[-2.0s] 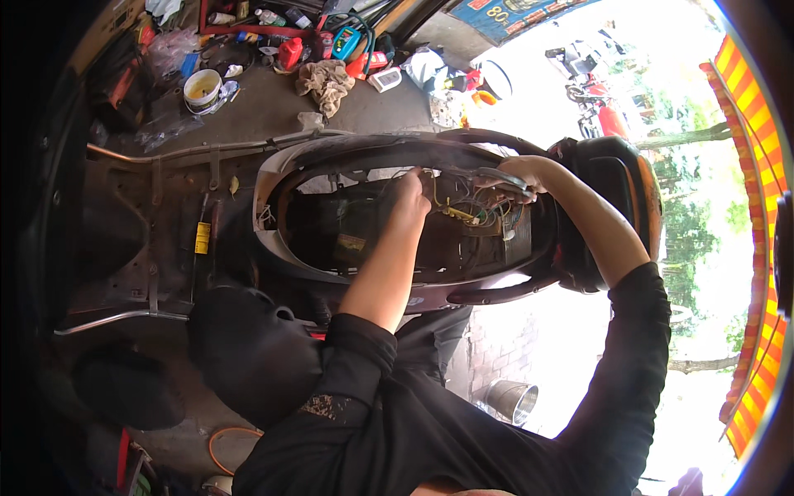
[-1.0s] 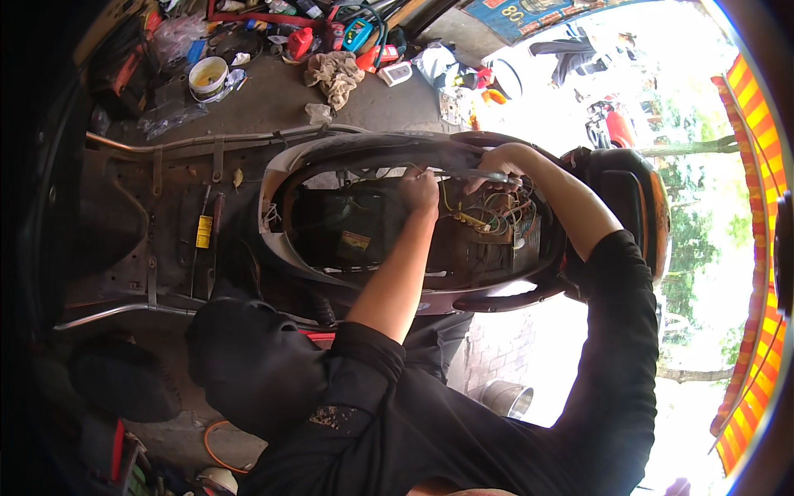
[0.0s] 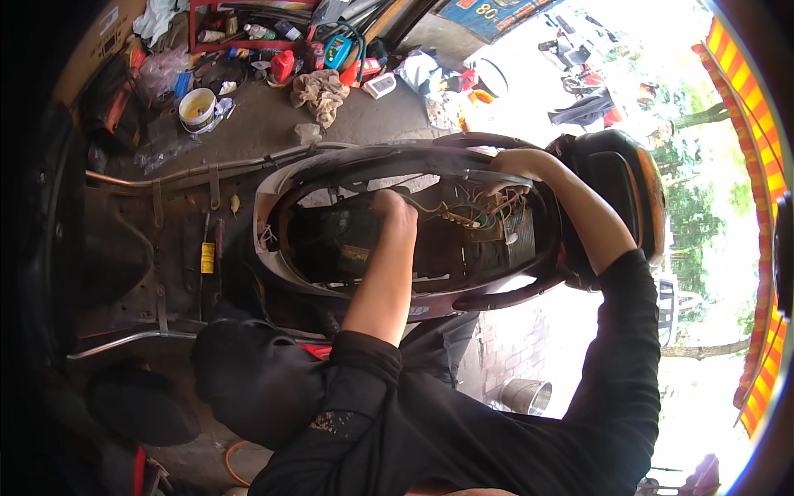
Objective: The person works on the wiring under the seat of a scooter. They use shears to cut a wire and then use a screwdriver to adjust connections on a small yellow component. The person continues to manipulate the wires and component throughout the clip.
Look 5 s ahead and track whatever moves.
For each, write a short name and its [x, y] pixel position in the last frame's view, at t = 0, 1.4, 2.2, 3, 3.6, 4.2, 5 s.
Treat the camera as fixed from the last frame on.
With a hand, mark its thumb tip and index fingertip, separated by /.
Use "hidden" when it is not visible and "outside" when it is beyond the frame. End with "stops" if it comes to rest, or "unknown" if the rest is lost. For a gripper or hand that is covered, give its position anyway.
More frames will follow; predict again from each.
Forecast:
silver metal shears: [481, 174] [491, 184] [472, 153] [443, 161] [430, 168] [441, 151] [446, 139]
left hand: [382, 177]/[390, 173] [428, 175]/[421, 179] [414, 167]/[417, 174] [434, 169]/[437, 170] [426, 166]/[427, 163] [435, 166]/[421, 161] [444, 168]/[449, 172]
right hand: [490, 197]/[493, 189] [495, 201]/[506, 195] [473, 179]/[481, 170] [450, 181]/[453, 174] [449, 176]/[449, 160] [448, 162]/[453, 153] [450, 153]/[460, 147]

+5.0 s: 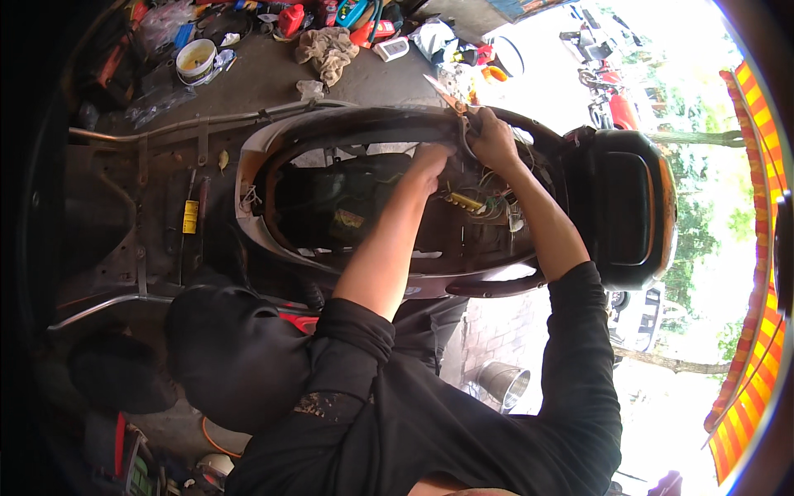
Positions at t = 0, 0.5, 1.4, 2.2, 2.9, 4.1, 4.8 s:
silver metal shears: [462, 112] [451, 112] [479, 172] [468, 150] [480, 155] [484, 155] [478, 151]
left hand: [455, 142]/[459, 146] [442, 138]/[441, 138] [433, 134]/[432, 135] [446, 143]/[451, 139] [440, 142]/[443, 139] [435, 145]/[437, 148] [417, 140]/[418, 144]
right hand: [464, 126]/[475, 122] [458, 133]/[467, 118] [468, 183]/[504, 193] [472, 167]/[492, 156] [487, 167]/[502, 165] [478, 171]/[509, 169] [490, 167]/[506, 159]

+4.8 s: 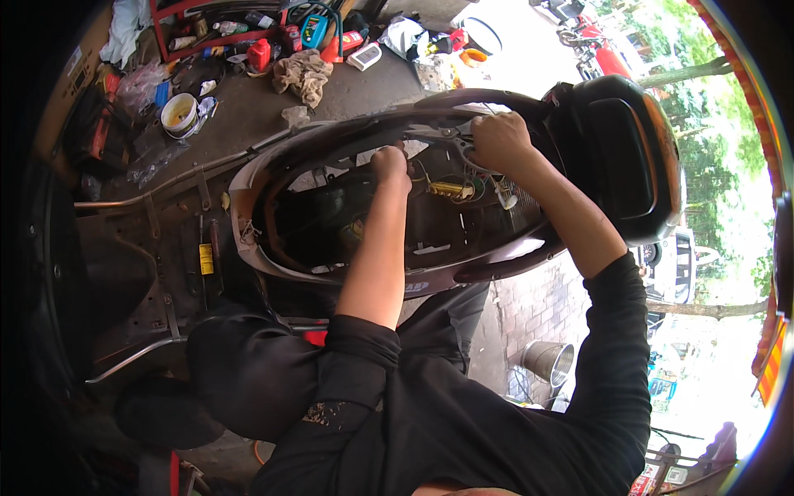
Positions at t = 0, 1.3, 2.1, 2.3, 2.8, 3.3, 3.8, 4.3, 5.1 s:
silver metal shears: [457, 136] [441, 132] [428, 141] [433, 134] [488, 135] [498, 172] [469, 131] [528, 144] [417, 208]
wire bundle with yellow terminal block: [447, 188] [453, 187] [451, 186] [451, 183] [444, 182] [443, 178] [430, 176] [449, 175] [477, 178]
left hand: [398, 141]/[400, 144] [378, 139]/[380, 135] [365, 144]/[368, 137] [359, 146]/[358, 139] [345, 132]/[351, 129] [321, 122]/[321, 119] [283, 179]/[278, 188] [386, 176]/[371, 140] [436, 189]/[451, 177]
right hand: [471, 150]/[487, 137] [463, 136]/[465, 127] [450, 142]/[454, 137] [458, 144]/[460, 139] [507, 146]/[518, 130] [492, 205]/[507, 185] [482, 159]/[489, 145] [507, 147]/[511, 143] [442, 223]/[455, 205]

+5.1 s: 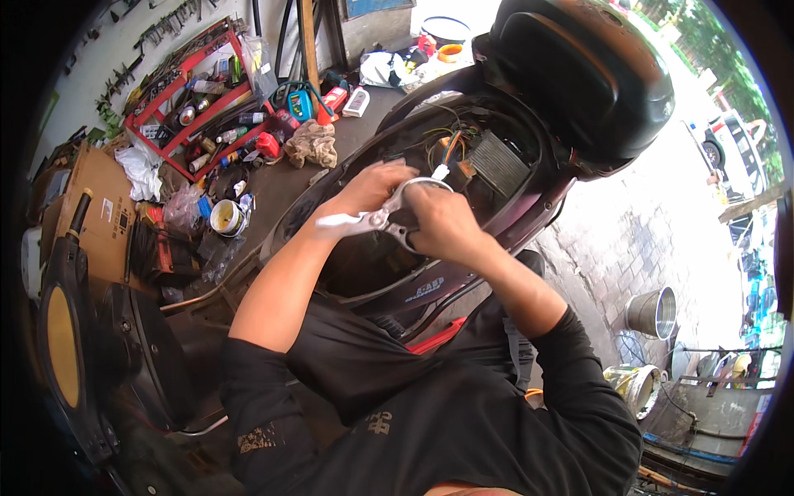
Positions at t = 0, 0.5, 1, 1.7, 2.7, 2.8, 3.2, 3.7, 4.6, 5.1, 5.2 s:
silver metal shears: [382, 219] [487, 220] [516, 199] [480, 202] [476, 204] [468, 193] [440, 158] [433, 155] [604, 15] outside outside
wire bundle with yellow terminal block: [437, 169] [415, 189] [417, 190] [389, 166] [397, 170] [398, 172] [396, 162] stops
left hand: [402, 196]/[412, 180] [364, 143]/[371, 167] [381, 151]/[397, 177] [343, 128]/[344, 156] [354, 138]/[354, 152] [357, 143]/[355, 155] [463, 190]/[428, 151] [470, 188]/[435, 148] [615, 14]/[586, 3] outside outside
right hand: [412, 222]/[412, 203] [467, 231]/[475, 219] [491, 209]/[502, 203] [460, 203]/[453, 209] [453, 205]/[450, 211] [448, 202]/[445, 211] [429, 189]/[425, 198] [444, 194]/[435, 183] [638, 47]/[651, 65] [655, 52]/[657, 73] [662, 57]/[661, 75]

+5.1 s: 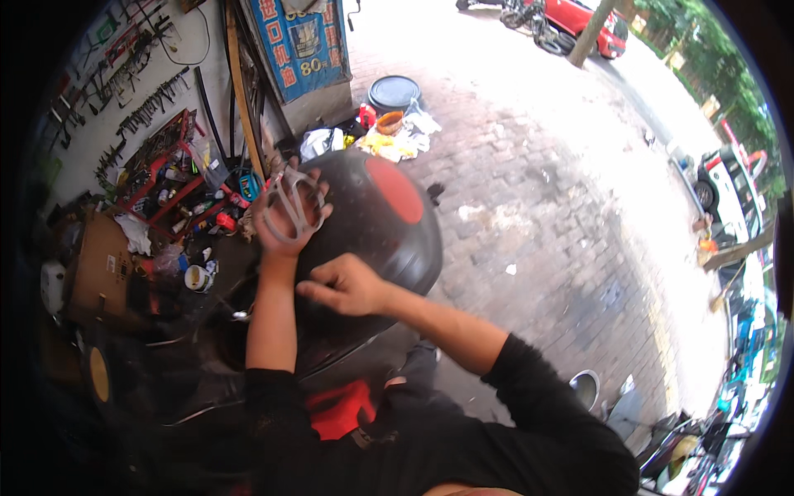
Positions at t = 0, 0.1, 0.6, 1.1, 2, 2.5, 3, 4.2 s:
silver metal shears: [285, 196] [285, 199] [283, 187] [281, 185] [255, 82] [202, 121] [164, 178] [124, 202]
left hand: [258, 194]/[291, 160] [259, 195]/[292, 161] [256, 203]/[293, 170] [274, 198]/[272, 171] [258, 81]/[257, 87] [197, 127]/[203, 119] [159, 180]/[165, 174] [120, 204]/[127, 200]
right hand: [304, 292]/[335, 294] [312, 295]/[341, 295] [344, 306]/[363, 304] [432, 188]/[429, 187] [307, 110]/[318, 114] [244, 117]/[249, 117] [153, 149]/[157, 151] [152, 167]/[150, 170]

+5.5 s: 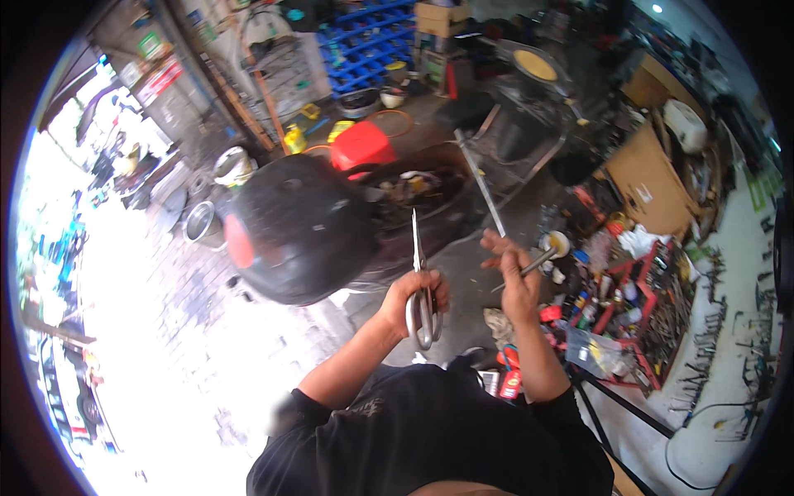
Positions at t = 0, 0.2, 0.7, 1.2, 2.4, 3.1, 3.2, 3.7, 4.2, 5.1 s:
silver metal shears: [421, 285] [277, 314] [195, 284] [212, 214] [301, 129] [379, 124] [398, 129] [438, 161] [433, 159] [408, 157]
T-handle socket wrench: [502, 236] [386, 166] [339, 176] [343, 182] [357, 205] [372, 209] [347, 221] [291, 256] [348, 167] [363, 161]
left hand: [431, 272]/[429, 287] [281, 295]/[284, 312] [195, 265]/[198, 278] [218, 194]/[219, 204] [316, 126]/[308, 131] [388, 130]/[380, 131] [405, 134]/[399, 135] [442, 167]/[439, 165] [440, 163]/[437, 164] [402, 160]/[407, 164]
right hand: [505, 251]/[493, 237] [391, 197]/[389, 189] [341, 189]/[345, 180] [343, 207]/[345, 194] [332, 229]/[349, 208] [331, 219]/[345, 213] [326, 226]/[343, 222] [279, 254]/[304, 265] [332, 162]/[348, 152] [343, 158]/[349, 167]

